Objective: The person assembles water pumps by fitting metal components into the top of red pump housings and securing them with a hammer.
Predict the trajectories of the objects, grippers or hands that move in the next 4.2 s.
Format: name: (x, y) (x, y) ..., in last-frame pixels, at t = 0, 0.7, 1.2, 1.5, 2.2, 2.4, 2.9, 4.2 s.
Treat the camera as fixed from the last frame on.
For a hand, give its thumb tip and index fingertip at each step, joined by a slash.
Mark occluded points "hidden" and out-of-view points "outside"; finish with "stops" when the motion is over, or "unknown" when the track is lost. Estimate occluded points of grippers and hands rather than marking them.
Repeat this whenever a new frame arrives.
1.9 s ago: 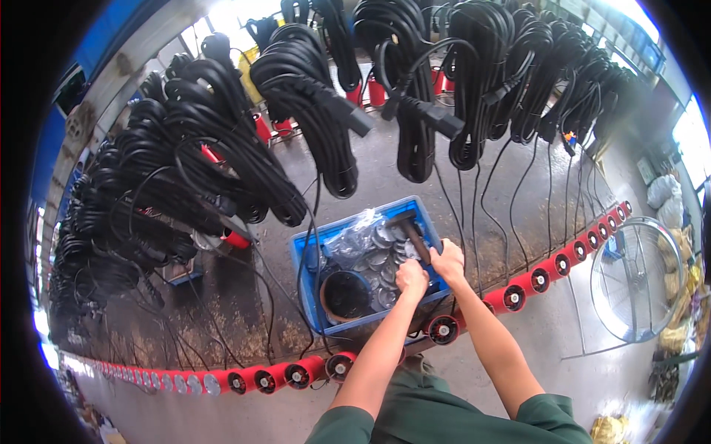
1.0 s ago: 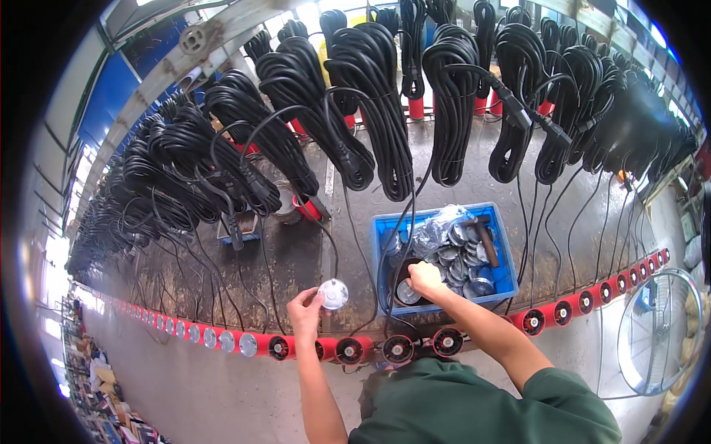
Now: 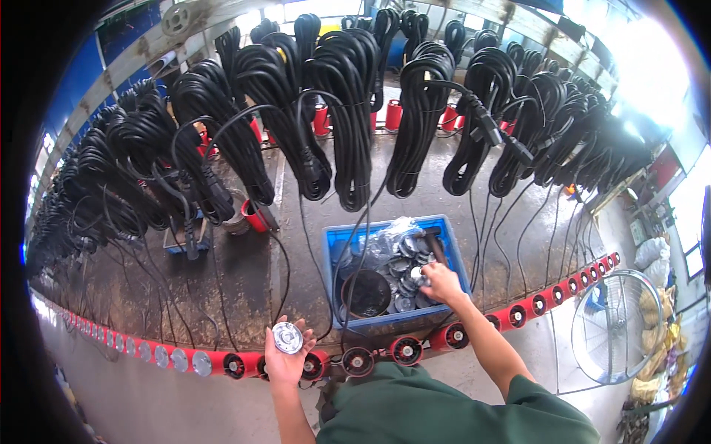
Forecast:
round silver metal end cap: (287, 337) (296, 323) (332, 342) (329, 345) (320, 356) (304, 369) (228, 391) (219, 386)
left hand: (266, 329)/(284, 317) (302, 320)/(289, 305) (309, 336)/(326, 315) (333, 361)/(322, 321) (318, 366)/(301, 338) (301, 379)/(285, 354) (224, 397)/(218, 378) (211, 387)/(212, 372)
right hand: (422, 289)/(425, 274) (436, 263)/(438, 259) (337, 330)/(334, 320) (339, 324)/(342, 314) (375, 295)/(374, 290) (381, 292)/(380, 285) (313, 331)/(315, 333) (244, 379)/(232, 360)

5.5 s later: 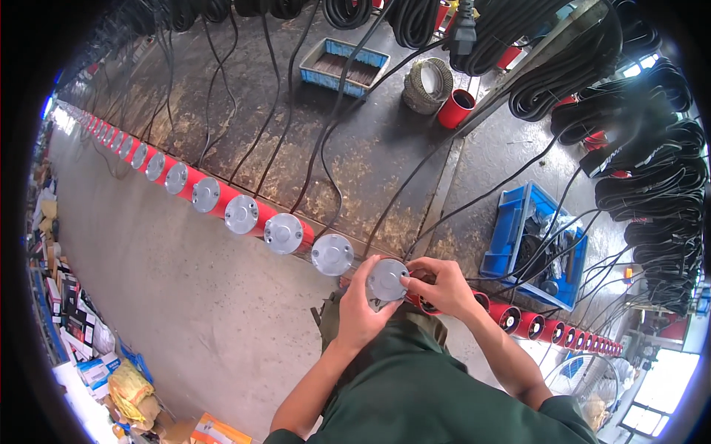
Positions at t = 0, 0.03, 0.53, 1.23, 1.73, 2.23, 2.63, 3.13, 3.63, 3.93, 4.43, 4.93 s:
hammer: (570, 262) (570, 262) (570, 262) (570, 262) (570, 262) (570, 262) (566, 253) (569, 296) (421, 276) (429, 274) (423, 277) (419, 280)
left hand: (398, 300)/(372, 256) (398, 300)/(372, 256) (395, 299)/(376, 259) (393, 301)/(384, 271) (394, 296)/(387, 272) (410, 296)/(376, 249) (404, 298)/(366, 254) (412, 290)/(378, 253) (413, 283)/(384, 249) stops
right hand: (405, 280)/(407, 271) (406, 280)/(407, 271) (411, 287)/(408, 269) (408, 285)/(405, 269) (411, 265)/(410, 254) (560, 252)/(556, 250) (560, 263)/(568, 266) (545, 301)/(543, 308) (427, 300)/(432, 285) (430, 300)/(435, 285) (426, 303)/(433, 293) (425, 302)/(431, 289)

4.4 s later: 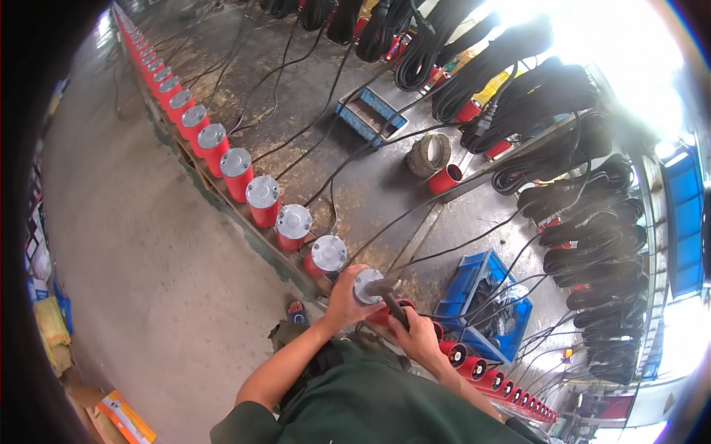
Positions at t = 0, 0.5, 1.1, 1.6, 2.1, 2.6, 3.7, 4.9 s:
hammer: (391, 300) (385, 302) (406, 287) (398, 295) (387, 295) (387, 298) (417, 301) (485, 327)
left hand: (382, 302)/(366, 265) (383, 304)/(366, 265) (385, 305)/(366, 264) (383, 305)/(364, 262) (386, 305)/(368, 263) (385, 308)/(369, 262) (386, 305)/(370, 265) (365, 306)/(365, 265)
right hand: (390, 320)/(398, 314) (390, 320)/(396, 311) (402, 312)/(409, 313) (396, 314)/(405, 308) (388, 313)/(398, 309) (390, 317)/(399, 314) (407, 319)/(413, 317) (468, 342)/(466, 346)

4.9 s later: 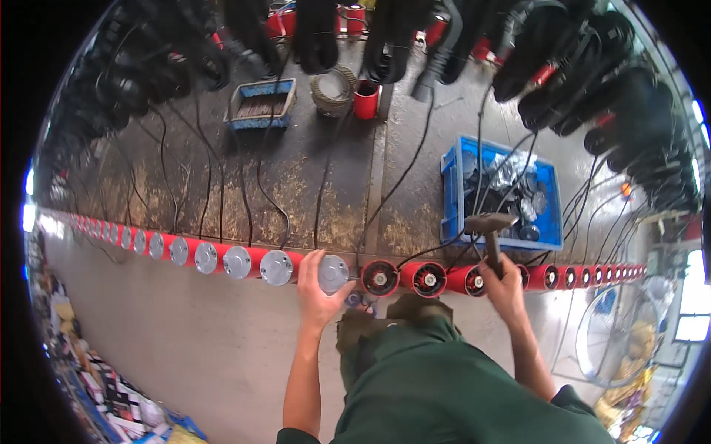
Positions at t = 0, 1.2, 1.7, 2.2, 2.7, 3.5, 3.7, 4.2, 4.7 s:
hammer: (491, 238) (536, 180) (541, 193) stops
round silver metal end cap: hidden hidden (523, 226) (543, 242) (523, 260) (441, 303) (395, 322) (360, 318) (352, 328)
left hand: (351, 284)/(321, 250) (514, 226)/(518, 207) (523, 214)/(525, 205) (540, 234)/(535, 218) (526, 281)/(526, 236) (441, 307)/(429, 277) (396, 327)/(381, 300) (357, 321)/(345, 298) (346, 328)/(336, 310)
right hand: (480, 264)/(482, 268) (542, 194)/(549, 181) (534, 230)/(527, 225) (547, 237)/(544, 227) (530, 240)/(530, 233) (460, 214)/(459, 209) (465, 212)/(467, 206) (482, 207)/(484, 209) (513, 209)/(510, 210)

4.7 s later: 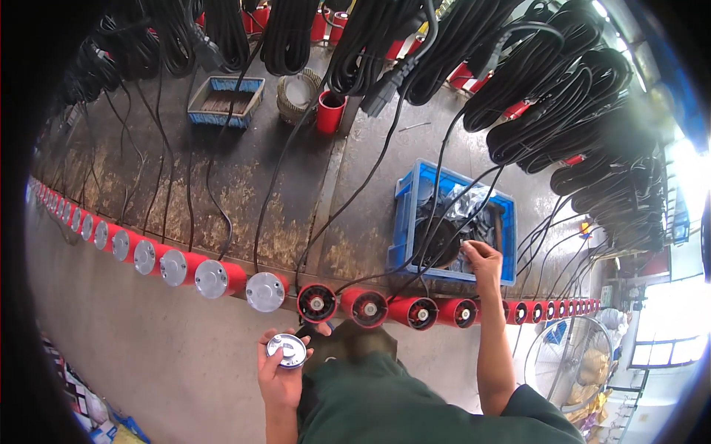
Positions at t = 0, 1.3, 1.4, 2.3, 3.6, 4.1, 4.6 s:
round silver metal end cap: (287, 351) (296, 342) (299, 341) hidden (297, 348) (296, 347) hidden
left hand: (280, 351)/(271, 330) (291, 339)/(286, 321) (290, 338)/(288, 320) unknown
right hand: (466, 242)/(463, 242) (329, 311)/(317, 291) (332, 314)/(322, 291) (328, 310)/(319, 294) (323, 298)/(321, 291) (325, 293)/(323, 287) (331, 312)/(323, 303)

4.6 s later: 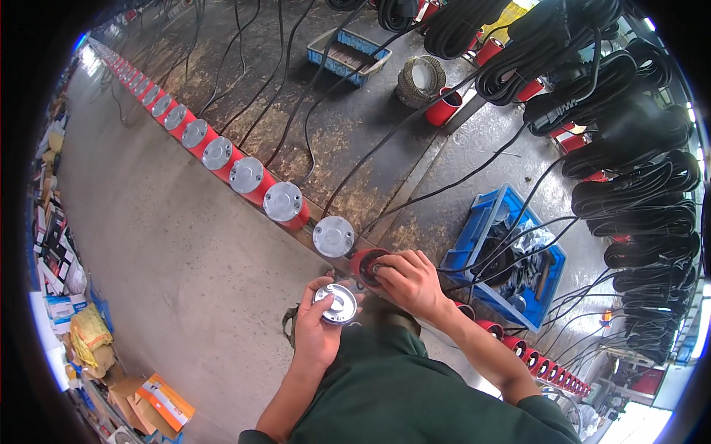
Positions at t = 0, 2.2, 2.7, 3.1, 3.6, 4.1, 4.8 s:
round silver metal end cap: hidden (335, 304) (333, 304) (335, 301) (338, 301) (365, 309) (378, 273)
right hand: (381, 284)/(380, 271) (376, 283)/(369, 275) (383, 284)/(380, 271) (381, 282)/(377, 260) (379, 287)/(381, 261) (379, 325)/(386, 310) (396, 272)/(397, 262)

